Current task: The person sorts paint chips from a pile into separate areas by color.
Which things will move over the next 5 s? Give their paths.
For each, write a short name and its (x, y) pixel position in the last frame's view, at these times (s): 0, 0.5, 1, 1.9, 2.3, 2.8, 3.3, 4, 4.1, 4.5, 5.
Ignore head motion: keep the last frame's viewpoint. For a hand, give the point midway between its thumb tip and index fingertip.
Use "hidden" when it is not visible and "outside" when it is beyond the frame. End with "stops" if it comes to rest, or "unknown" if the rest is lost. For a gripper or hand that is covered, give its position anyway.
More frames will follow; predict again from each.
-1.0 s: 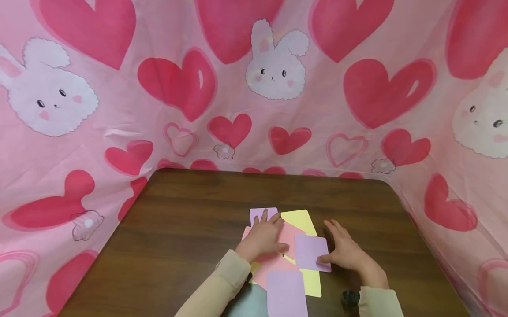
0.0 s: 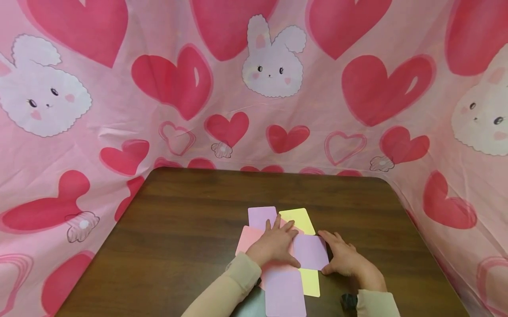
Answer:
purple paint chip: (311, 252) (312, 251) (311, 249) (251, 227) (231, 228) (216, 232) (213, 235) stops
left hand: (300, 253) (300, 251) (299, 251) (241, 229) (219, 229) (203, 233) (201, 237) (211, 233) (211, 233) (215, 228) (244, 226)
right hand: (320, 256) (319, 258) (320, 256) (262, 237) (239, 236) (224, 240) (221, 245) (222, 242) (222, 243) (227, 241) (268, 233)

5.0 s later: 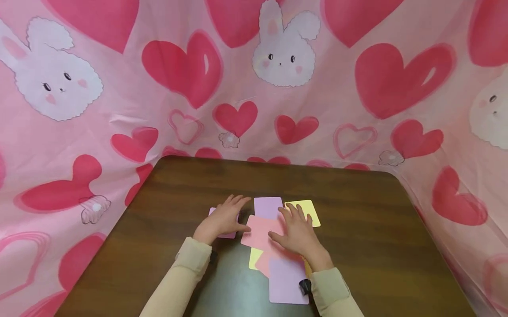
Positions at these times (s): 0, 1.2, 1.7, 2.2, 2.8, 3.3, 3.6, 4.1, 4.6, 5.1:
pink paint chip: (282, 229) (282, 229) (282, 229) (291, 230) (289, 229) (281, 223) (269, 221) (251, 224) (236, 232) (217, 248)
left hand: (250, 216) (279, 228) (281, 228) (283, 230) (282, 228) (273, 222) (260, 221) (243, 224) (227, 231) (208, 250)
right hand: (274, 224) (300, 239) (298, 241) (296, 242) (295, 238) (290, 231) (278, 229) (262, 230) (246, 238) (227, 256)

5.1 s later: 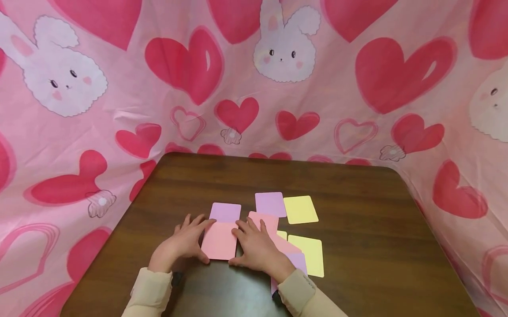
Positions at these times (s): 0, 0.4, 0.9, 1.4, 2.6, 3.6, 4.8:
pink paint chip: (220, 240) (215, 248) (215, 252) (215, 253) (221, 257) stops
left hand: (211, 243) (206, 250) (207, 255) (207, 254) (257, 228) stops
right hand: (229, 249) (224, 257) (225, 262) (225, 262) (273, 232) (268, 236) (266, 234)

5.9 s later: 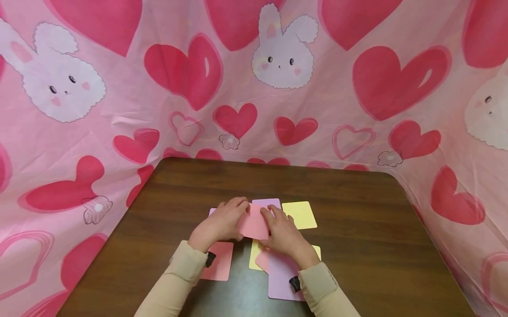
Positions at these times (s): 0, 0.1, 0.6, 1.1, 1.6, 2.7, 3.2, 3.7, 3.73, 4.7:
pink paint chip: (253, 221) (251, 222) (232, 236) (218, 252) (211, 261) (213, 260) (215, 251) stops
left hand: (246, 228) (243, 228) (223, 243) (208, 261) (202, 269) (208, 265) (224, 248) (256, 224) (258, 223) (295, 215)
right hand: (259, 227) (257, 227) (239, 244) (224, 261) (218, 271) (221, 268) (239, 253) (266, 232) (268, 231) (308, 215)

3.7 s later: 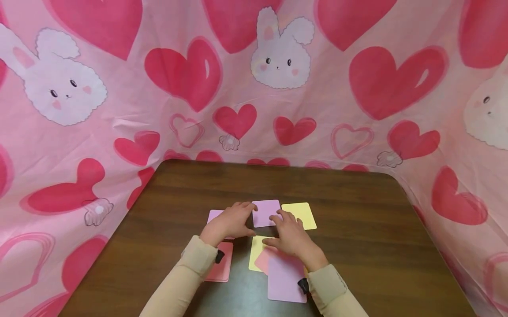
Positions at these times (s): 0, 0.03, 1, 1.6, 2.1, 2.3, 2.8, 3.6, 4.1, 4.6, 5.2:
left hand: (256, 225) (258, 224) (296, 215) (297, 220) stops
right hand: (266, 233) (268, 231) (308, 215) (307, 215) (307, 216) (307, 216) (307, 214) (306, 213) (305, 214) (305, 213) (309, 217)

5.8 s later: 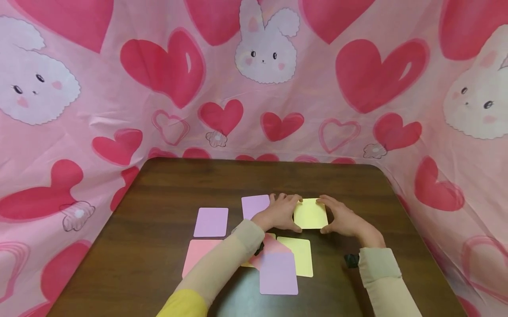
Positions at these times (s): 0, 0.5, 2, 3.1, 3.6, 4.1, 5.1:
yellow paint chip: (310, 213) (330, 223) (328, 226) stops
left hand: (303, 218) (321, 227) (321, 226) (259, 200) (251, 208) (249, 211) (249, 212)
right hand: (319, 217) (340, 227) (337, 231) (300, 204) (271, 206) (265, 208) (263, 211)

